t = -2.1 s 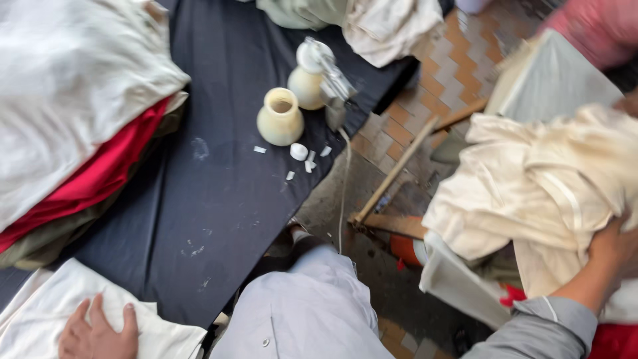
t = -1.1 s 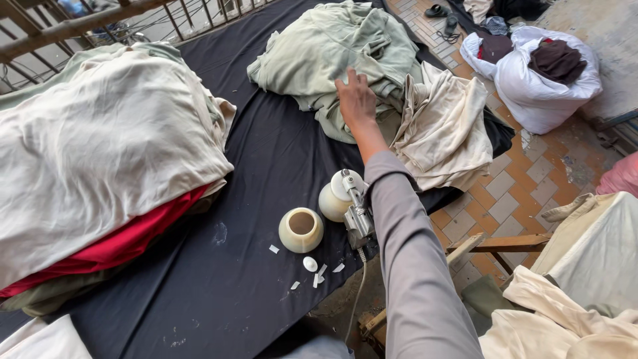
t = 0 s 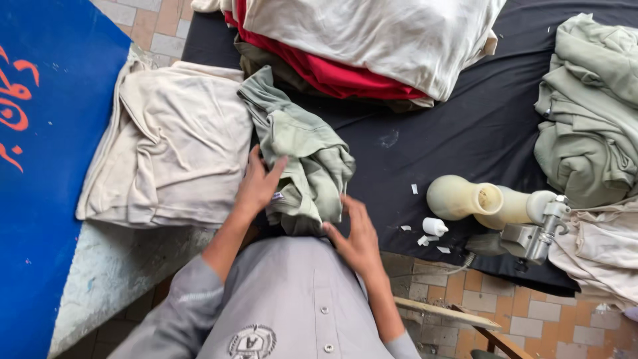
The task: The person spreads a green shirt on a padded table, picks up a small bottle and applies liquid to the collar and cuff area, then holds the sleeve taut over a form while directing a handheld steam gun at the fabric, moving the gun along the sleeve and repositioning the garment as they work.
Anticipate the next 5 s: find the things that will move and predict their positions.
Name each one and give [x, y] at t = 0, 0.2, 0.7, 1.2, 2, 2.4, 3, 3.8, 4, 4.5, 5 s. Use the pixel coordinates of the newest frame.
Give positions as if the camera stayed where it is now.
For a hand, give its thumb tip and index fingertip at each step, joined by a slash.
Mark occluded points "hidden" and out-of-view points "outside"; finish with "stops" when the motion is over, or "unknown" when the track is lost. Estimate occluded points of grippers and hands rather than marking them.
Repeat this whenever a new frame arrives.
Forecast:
sage green shirt: [304, 160] [304, 155] [280, 167] [282, 163] outside outside outside outside hidden hidden hidden
left hand: [292, 164]/[268, 141] [291, 193]/[269, 160] [220, 195]/[216, 171] [295, 227]/[293, 182] [386, 273]/[401, 277] [374, 237]/[389, 232] [377, 249]/[393, 244] [357, 229]/[360, 221] [356, 224]/[357, 216] [362, 217]/[358, 196] [339, 203]/[329, 159]
right hand: [320, 225]/[343, 193] [321, 222]/[340, 192] [312, 212]/[319, 203] [336, 188]/[333, 184] outside unknown

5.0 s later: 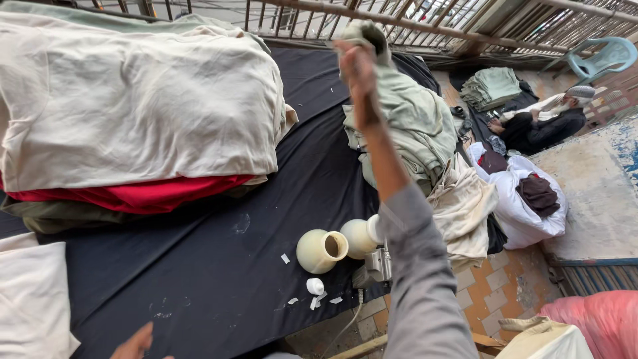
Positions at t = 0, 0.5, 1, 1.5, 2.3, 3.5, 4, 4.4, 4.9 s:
sage green shirt: [384, 85] outside outside [138, 346] [163, 292] outside outside [169, 244] [144, 217]
left hand: [192, 330]/[165, 287] [76, 304]/[78, 280] outside/[104, 351] outside outside/[47, 350] outside unknown
right hand: [354, 44]/[330, 40] outside/[228, 350] [164, 325]/[172, 290] [225, 273]/[220, 287] [192, 346]/[198, 318] [280, 345]/[278, 326] [372, 349]/[376, 301] [288, 104]/[291, 91] [259, 313]/[289, 293]

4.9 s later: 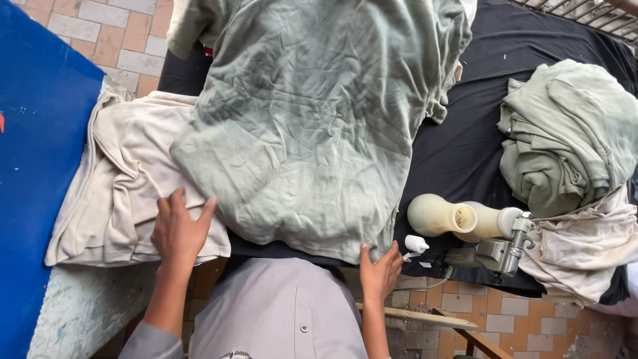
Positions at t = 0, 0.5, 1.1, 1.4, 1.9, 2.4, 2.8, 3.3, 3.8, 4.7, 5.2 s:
sage green shirt: [314, 120] [320, 126] [327, 96] [325, 93] [331, 112] [308, 140] [307, 150] [280, 177] [253, 181] stops
left hand: [215, 197]/[181, 184] [214, 178]/[222, 156] [293, 238]/[279, 213] [316, 254]/[315, 227] [227, 116]/[248, 110] [150, 169]/[144, 157] [144, 188]/[121, 178] [114, 199]/[94, 191] [149, 196]/[135, 189] [255, 245]/[251, 236] [270, 256]/[268, 246]
right hand: [365, 243]/[395, 239] [355, 273]/[359, 246] [275, 280]/[276, 260] [333, 219]/[341, 211] [356, 246]/[343, 223] [325, 263]/[360, 244] [345, 200]/[358, 189] [395, 131]/[396, 137] [298, 232]/[296, 221] [295, 228]/[287, 224] [295, 231]/[293, 231]

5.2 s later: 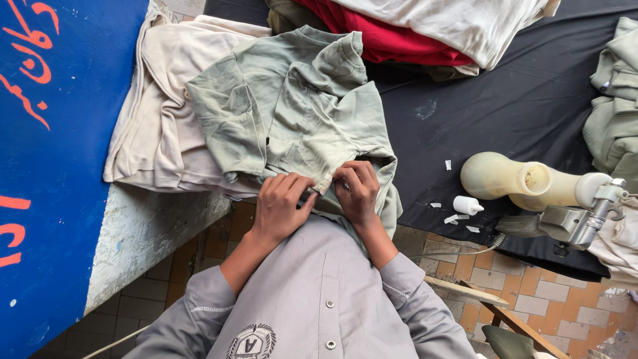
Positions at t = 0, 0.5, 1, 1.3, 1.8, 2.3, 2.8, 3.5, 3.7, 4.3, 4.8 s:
sage green shirt: [299, 118] [300, 111] [313, 125] [374, 62] [364, 53] [357, 98] [364, 90] [381, 77] [402, 77] [400, 69] [400, 68]
open cream plastic jar: [501, 177] [501, 177] [501, 177] [501, 177] [501, 177] [501, 177] [501, 177] [501, 177] [508, 178] [421, 180] [379, 195]
left hand: [313, 196]/[312, 186] [314, 170]/[313, 160] [283, 98]/[281, 91] [241, 26]/[233, 13] [156, 124]/[156, 118] [214, 163]/[220, 151] [230, 169]/[205, 138] [321, 162]/[321, 125] [357, 164]/[370, 125] [359, 140]/[377, 103] [370, 160]/[385, 114]
right hand: [340, 175]/[339, 174] [317, 190]/[332, 177] [358, 212]/[376, 178] [519, 65]/[529, 26] [453, 152]/[459, 126] [412, 213]/[411, 186] [403, 205]/[405, 190] [478, 187]/[519, 198] [508, 166]/[559, 194] [410, 179]/[450, 170] [390, 167]/[421, 145]

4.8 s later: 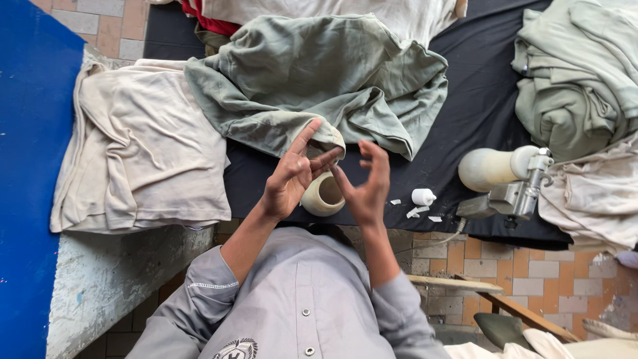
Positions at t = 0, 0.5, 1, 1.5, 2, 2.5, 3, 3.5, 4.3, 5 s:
sage green shirt: [319, 80] [320, 85] [319, 84] [320, 91] [318, 92] [318, 91] [321, 90] [317, 86] [320, 83] [336, 96]
left hand: [306, 166]/[319, 123] [315, 207]/[311, 147] [305, 124]/[297, 129] [292, 196]/[290, 195] [326, 216]/[304, 181] [354, 202]/[334, 162] [347, 206]/[335, 167] [346, 206]/[337, 170] [345, 207]/[336, 170] [344, 209]/[324, 176]
right hand: [336, 171]/[359, 147] [337, 182]/[341, 161] [357, 133]/[353, 127] [368, 197]/[363, 192] [351, 200]/[353, 204] [349, 208]/[354, 205] [353, 201]/[350, 191] [352, 195]/[352, 187] [359, 171]/[357, 164] [402, 202]/[434, 198]

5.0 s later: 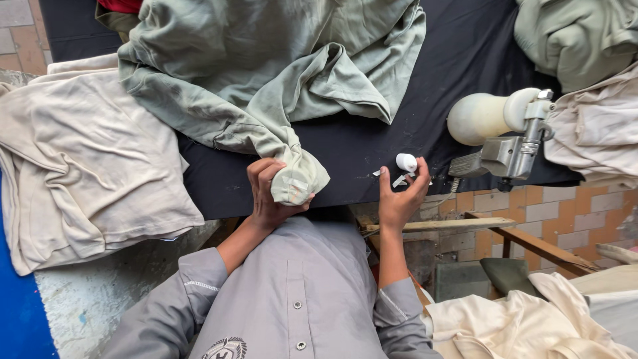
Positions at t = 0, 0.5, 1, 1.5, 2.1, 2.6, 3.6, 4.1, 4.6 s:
sage green shirt: [279, 65] [283, 69] [275, 65] [284, 98] [264, 78] [252, 81] [248, 79] stops
open cream plastic jar: [295, 182] [292, 178] [283, 179] [285, 181] [275, 182] stops
small white dropper bottle: [406, 162] [366, 172] [334, 193] [320, 212] [315, 199] [314, 195] [315, 191] [316, 192] [317, 199]
left hand: [316, 194]/[283, 166] [307, 196]/[291, 164] [307, 191]/[274, 165] [303, 219]/[270, 178] [301, 193]/[281, 160] stops
right hand: [384, 169]/[418, 160] [360, 181]/[375, 171] [332, 206]/[333, 190] [327, 230]/[318, 214] [316, 206]/[316, 192] [321, 198]/[306, 193] [323, 195]/[306, 190] [325, 196]/[306, 191] [326, 202]/[308, 197]

